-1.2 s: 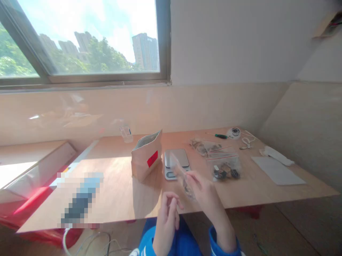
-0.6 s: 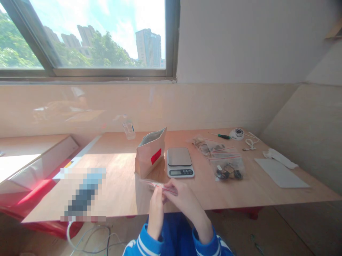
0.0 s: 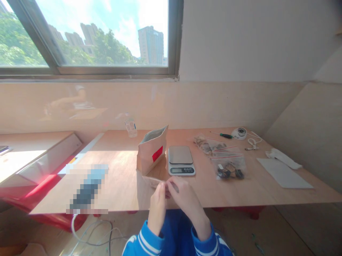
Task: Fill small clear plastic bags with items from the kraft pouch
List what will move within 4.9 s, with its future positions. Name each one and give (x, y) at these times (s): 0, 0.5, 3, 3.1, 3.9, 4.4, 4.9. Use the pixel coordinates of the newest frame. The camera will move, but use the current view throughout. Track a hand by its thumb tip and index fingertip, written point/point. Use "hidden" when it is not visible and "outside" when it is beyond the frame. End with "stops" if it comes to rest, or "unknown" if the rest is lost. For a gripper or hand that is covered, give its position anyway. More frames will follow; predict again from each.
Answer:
clear zip bag of dried herbs: (157, 183) (158, 185) (153, 175) (153, 175) (154, 176) (153, 176) (154, 171)
bunch of dark dried herb slices: hidden hidden hidden hidden hidden (158, 163) (155, 122)
left hand: (164, 183)/(169, 188) (165, 186)/(167, 198) (158, 178)/(153, 170) (158, 178)/(153, 169) (160, 180)/(153, 167) (156, 177)/(151, 168) (157, 178)/(151, 168)
right hand: (169, 184)/(168, 190) (170, 186)/(168, 197) (156, 173)/(151, 173) (157, 172)/(151, 172) (151, 176)/(144, 173) (155, 167)/(150, 165) (152, 120)/(152, 115)

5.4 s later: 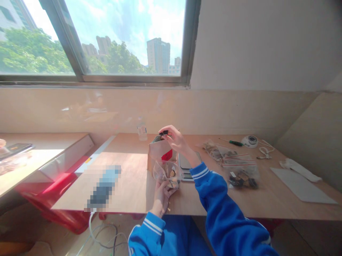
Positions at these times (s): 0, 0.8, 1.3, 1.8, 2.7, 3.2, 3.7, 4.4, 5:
clear zip bag of dried herbs: (166, 174) (167, 175) (163, 178) (166, 175) (171, 178) (171, 176) (166, 174) (165, 175) (175, 171)
pinch of dried herb slices: hidden hidden hidden hidden (173, 180) (176, 168) (162, 135) hidden hidden
left hand: (169, 180)/(163, 171) (170, 180)/(163, 171) (172, 185)/(164, 171) (173, 182)/(166, 173) (168, 178)/(166, 181) (172, 183)/(172, 179) (169, 182)/(167, 179) (170, 188)/(168, 176) (171, 180)/(168, 175)
right hand: (163, 134)/(161, 133) (174, 142)/(167, 142) unknown

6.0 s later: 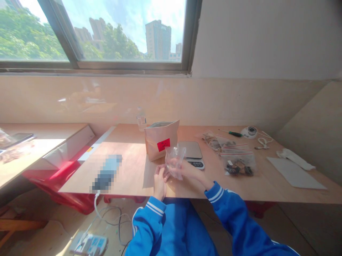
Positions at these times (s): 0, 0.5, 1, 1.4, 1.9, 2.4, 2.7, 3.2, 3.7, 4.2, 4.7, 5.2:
pinch of small dried herb bits: hidden hidden hidden hidden hidden hidden hidden hidden (180, 160) (190, 145) (167, 122) hidden

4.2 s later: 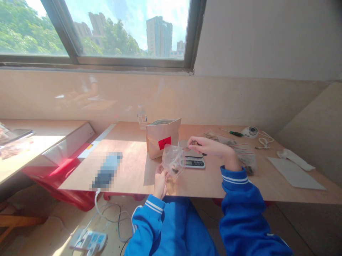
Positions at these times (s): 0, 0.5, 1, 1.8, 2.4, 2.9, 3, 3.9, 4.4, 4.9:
clear zip bag of dried herbs: (174, 160) (172, 161) (172, 160) (171, 161) (171, 160) (169, 157) (171, 158) (171, 161) (177, 160) (188, 172)
pinch of small dried herb bits: (192, 144) (169, 120) hidden hidden hidden hidden hidden hidden hidden hidden
left hand: (169, 167)/(164, 164) (169, 167)/(165, 165) (169, 167)/(166, 165) (169, 167)/(166, 164) (169, 167)/(166, 165) (169, 167)/(165, 164) (169, 167)/(164, 164) (169, 167)/(166, 165) (170, 168)/(166, 165) (173, 173)/(172, 166)
right hand: (188, 146)/(190, 149) (168, 122)/(167, 124) (164, 115)/(162, 118) (159, 125)/(162, 120) (154, 116)/(155, 118) (178, 167)/(178, 170) (175, 172)/(174, 172) (164, 120)/(161, 120) (176, 164)/(180, 156) (188, 160)/(185, 161)

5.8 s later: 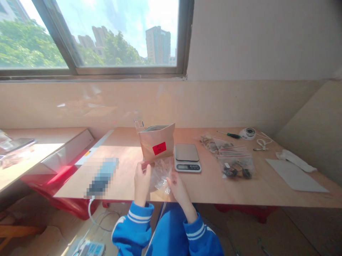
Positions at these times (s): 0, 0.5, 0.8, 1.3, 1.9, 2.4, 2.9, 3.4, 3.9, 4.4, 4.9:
clear zip bag of dried herbs: (161, 176) (158, 175) (152, 178) stops
clear zip bag of dried herbs: (237, 167) (237, 166) (238, 168) (191, 169) (177, 174) (168, 164) (166, 167) (167, 169) (172, 173) (191, 169) (176, 173)
left hand: (150, 165)/(150, 163) (171, 176)/(170, 167) (168, 170)/(170, 167) (178, 166)/(179, 167) (173, 172)/(172, 175) (175, 172)/(171, 179) (173, 172)/(172, 178) (174, 172)/(173, 177) (181, 176)/(179, 178) (185, 183)/(182, 188) (166, 173)/(170, 165)
right hand: (166, 177)/(168, 175) (220, 169)/(225, 163) (229, 173)/(227, 170) (197, 174)/(196, 175) (184, 186)/(181, 195) (175, 177)/(174, 178) (175, 176)/(170, 177) (177, 176)/(172, 176) (185, 171)/(180, 175) (212, 163)/(205, 165) (192, 163)/(187, 163)

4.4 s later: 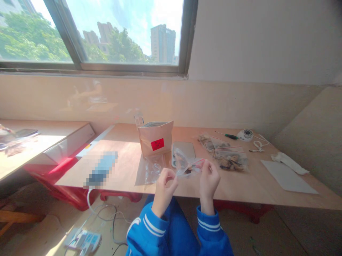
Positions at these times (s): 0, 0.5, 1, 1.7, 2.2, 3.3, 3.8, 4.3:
clear zip bag of dried herbs: (185, 164) (171, 168) (162, 159) (160, 161) (156, 165) stops
bunch of brown dried herb slices: hidden hidden hidden hidden hidden (156, 156) (163, 120) (156, 125)
left hand: (179, 177)/(176, 181) (161, 167)/(167, 161) (156, 159)/(162, 156) (156, 162)/(158, 156) (155, 164)/(153, 159) (149, 163)/(156, 158) unknown
right hand: (206, 160)/(200, 162) (187, 159)/(182, 159) (162, 159)/(157, 154) (158, 163)/(155, 157) (155, 165)/(153, 162) (155, 157)/(155, 156) (160, 124)/(162, 121) (157, 128)/(153, 127)

